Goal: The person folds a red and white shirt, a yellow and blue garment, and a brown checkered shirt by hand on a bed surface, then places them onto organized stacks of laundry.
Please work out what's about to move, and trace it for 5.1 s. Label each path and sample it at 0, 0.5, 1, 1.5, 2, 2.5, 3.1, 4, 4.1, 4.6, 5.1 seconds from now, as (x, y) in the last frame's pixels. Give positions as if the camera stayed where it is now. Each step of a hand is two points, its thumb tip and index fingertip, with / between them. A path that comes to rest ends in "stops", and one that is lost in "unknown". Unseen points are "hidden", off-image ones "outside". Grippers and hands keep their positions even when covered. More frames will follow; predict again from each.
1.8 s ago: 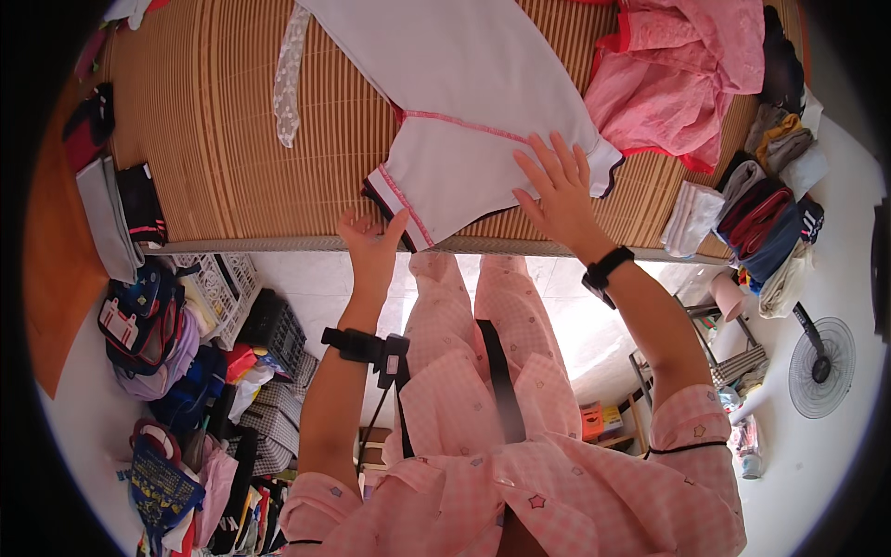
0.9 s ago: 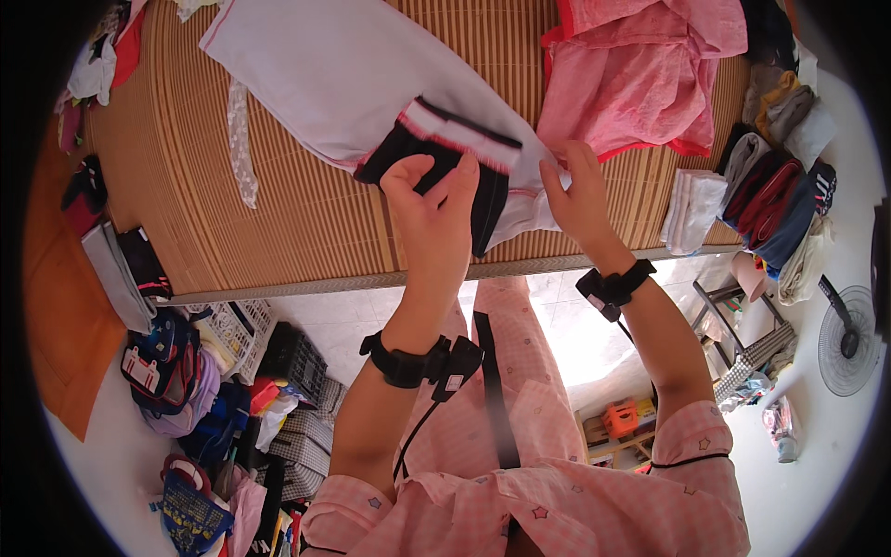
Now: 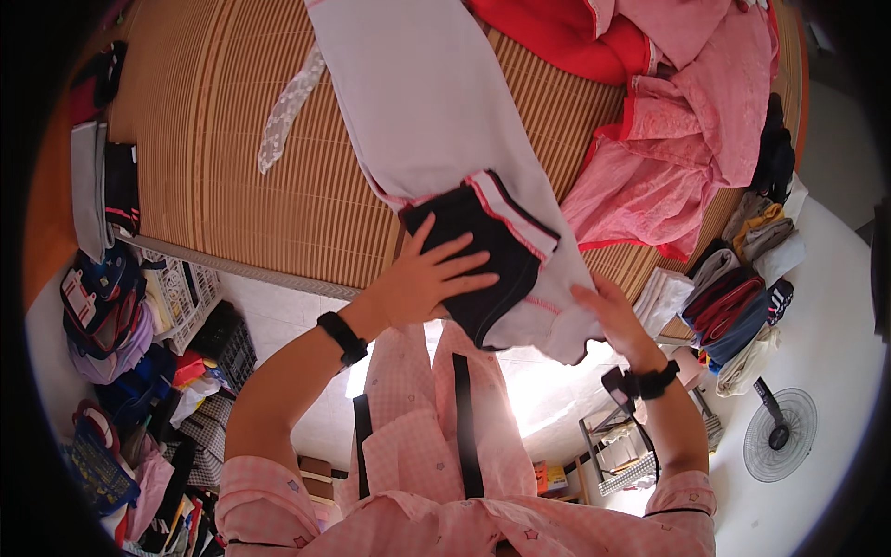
white and navy polo shirt: (445, 160) (439, 148) (433, 148) (435, 143) (416, 142) (429, 148) (463, 254) (528, 252) (535, 252) (679, 332) (832, 283)
left hand: (446, 298)/(493, 275) (382, 165)/(411, 165) (400, 164)/(396, 162) (388, 161)/(366, 154) (367, 184)/(334, 178) (396, 192)/(385, 179) (443, 299)/(411, 277) (516, 222)/(499, 195) (515, 226)/(505, 204) (666, 346)/(675, 319) (849, 265)/(853, 255)
right hand: (574, 287)/(564, 283) (562, 129)/(528, 161) (491, 91)/(503, 96) (479, 99)/(496, 87) (480, 168)/(512, 172) (481, 223)/(464, 226) (509, 309)/(526, 286) (522, 293)/(510, 286) (521, 289)/(505, 283) (651, 378)/(629, 363) (817, 305)/(810, 282)

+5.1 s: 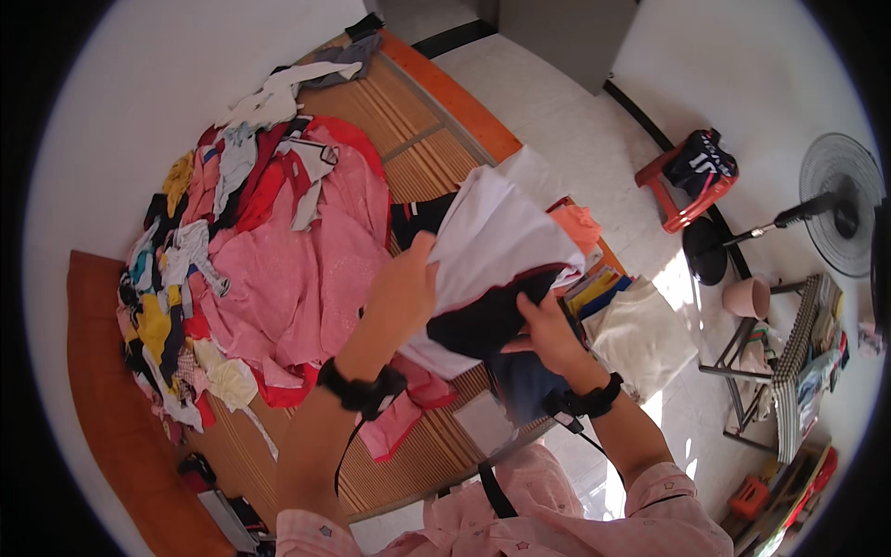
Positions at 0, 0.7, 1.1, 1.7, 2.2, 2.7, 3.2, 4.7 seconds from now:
white and navy polo shirt: (494, 265) (531, 183) (515, 193) (516, 190) stops
left hand: (436, 265)/(431, 248) (501, 185)/(493, 158) (455, 198)/(445, 208) (471, 196)/(473, 203) (485, 204)/(485, 207) (479, 201)/(481, 205) (490, 210)/(487, 211) (493, 226)/(495, 203)
right hand: (517, 296)/(514, 279) (540, 211)/(570, 196) (543, 209)/(558, 213) (531, 202)/(531, 212) (526, 211)/(516, 223) (519, 202)/(511, 208) (527, 206)/(523, 216) (514, 216)/(516, 198)

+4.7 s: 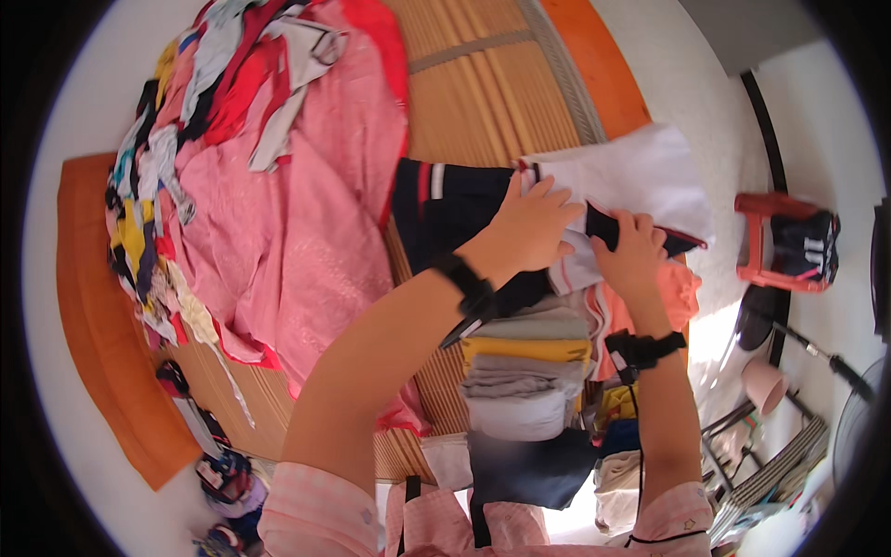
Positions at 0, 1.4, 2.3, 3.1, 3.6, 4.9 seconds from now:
red and white polo shirt: (285, 77) (243, 130) (286, 398) outside outside (234, 537)
left hand: (558, 247)/(575, 209) (262, 196)/(267, 183) (360, 495)/(360, 490) (296, 542)/(278, 526) outside (193, 531)/(194, 522)
right hand: (596, 240)/(611, 212) (281, 223)/(278, 217) (289, 332)/(293, 319) outside outside (232, 554)/(228, 537)

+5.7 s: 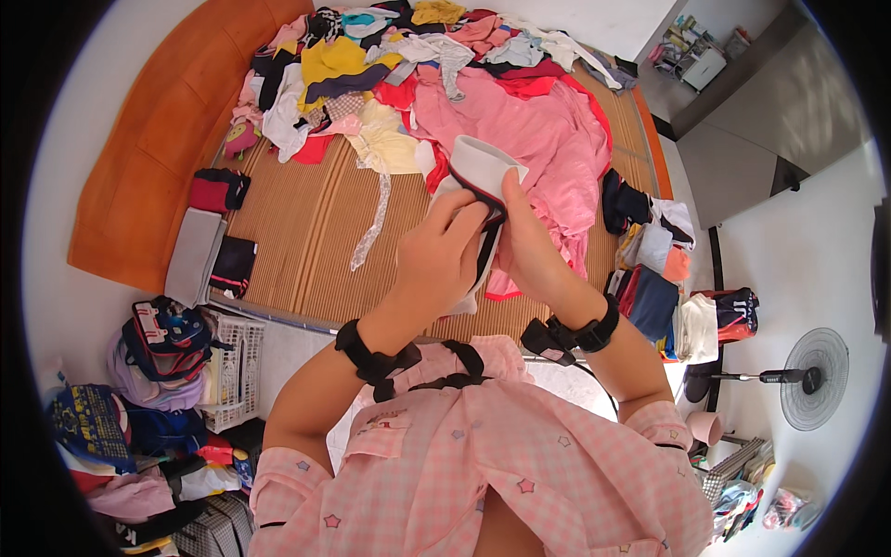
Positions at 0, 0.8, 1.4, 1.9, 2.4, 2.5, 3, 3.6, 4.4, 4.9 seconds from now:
red and white polo shirt: (476, 209) (465, 204) (422, 192) (403, 191) (435, 293) (437, 293) (436, 281) (400, 263) (421, 275) (426, 280)
left hand: (474, 224)/(481, 205) (405, 263)/(404, 241) (359, 203)/(358, 189) (345, 256)/(349, 237) (459, 362)/(463, 353) (463, 354)/(466, 345) (472, 304)/(467, 284) (418, 288)/(424, 286) (433, 300)/(423, 303) (418, 302)/(405, 314)
right hand: (512, 172)/(466, 189) (519, 137)/(500, 147) (500, 125)/(493, 140) (476, 155)/(466, 153) (516, 320)/(512, 317) (517, 322)/(513, 318) (518, 322)/(512, 318) (419, 270)/(422, 267) (466, 276)/(477, 273) (457, 275)/(470, 271)

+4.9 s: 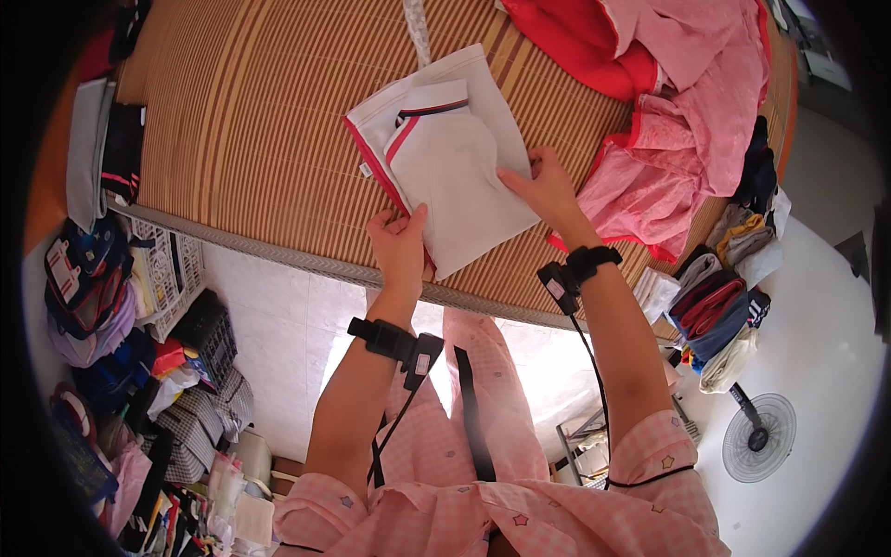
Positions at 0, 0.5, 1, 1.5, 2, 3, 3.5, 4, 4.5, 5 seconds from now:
red and white polo shirt: (445, 160) (429, 173) (433, 174) (472, 206) (758, 288) (783, 215) (773, 207) (763, 202) (778, 213) (778, 213)
left hand: (421, 206)/(395, 211) (432, 215)/(421, 203) (412, 212)/(396, 198) (479, 241)/(442, 201) (747, 327)/(744, 312) (770, 248)/(767, 239) (773, 167)/(769, 144) (759, 165)/(754, 153) (787, 207)/(779, 192) (700, 256)/(670, 219)
right hand: (506, 171)/(528, 165) (479, 207)/(484, 203) (465, 179)/(504, 162) (516, 231)/(521, 208) (776, 335)/(792, 318) (790, 233)/(797, 224) (776, 229)/(786, 224) (750, 215)/(764, 200) (786, 218)/(802, 197) (739, 270)/(777, 228)

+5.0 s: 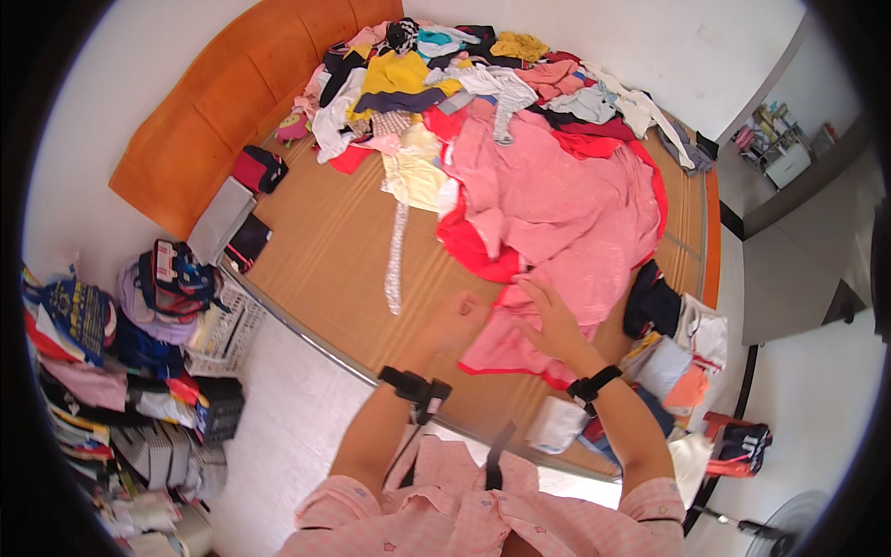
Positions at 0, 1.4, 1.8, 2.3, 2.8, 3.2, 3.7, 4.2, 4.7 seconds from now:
white printed shirt with black sleeves: (334, 118) (334, 118) (342, 114) (315, 104) (317, 164) (322, 271) (317, 258) (323, 265) (296, 246)
left hand: (488, 315)/(479, 307) (319, 175)/(321, 168) (342, 150)/(346, 156) (317, 162)/(323, 160) (331, 204)/(336, 211) (294, 308)/(298, 305) (320, 288)/(329, 267) (318, 265)/(309, 254) (298, 263)/(298, 263)
right hand: (521, 319)/(526, 284) (324, 167)/(327, 152) (334, 167)/(336, 152) (331, 154)/(331, 142) (301, 255)/(306, 246) (308, 371)/(316, 368) (375, 266)/(384, 250) (369, 253)/(372, 243) (361, 278)/(372, 279)

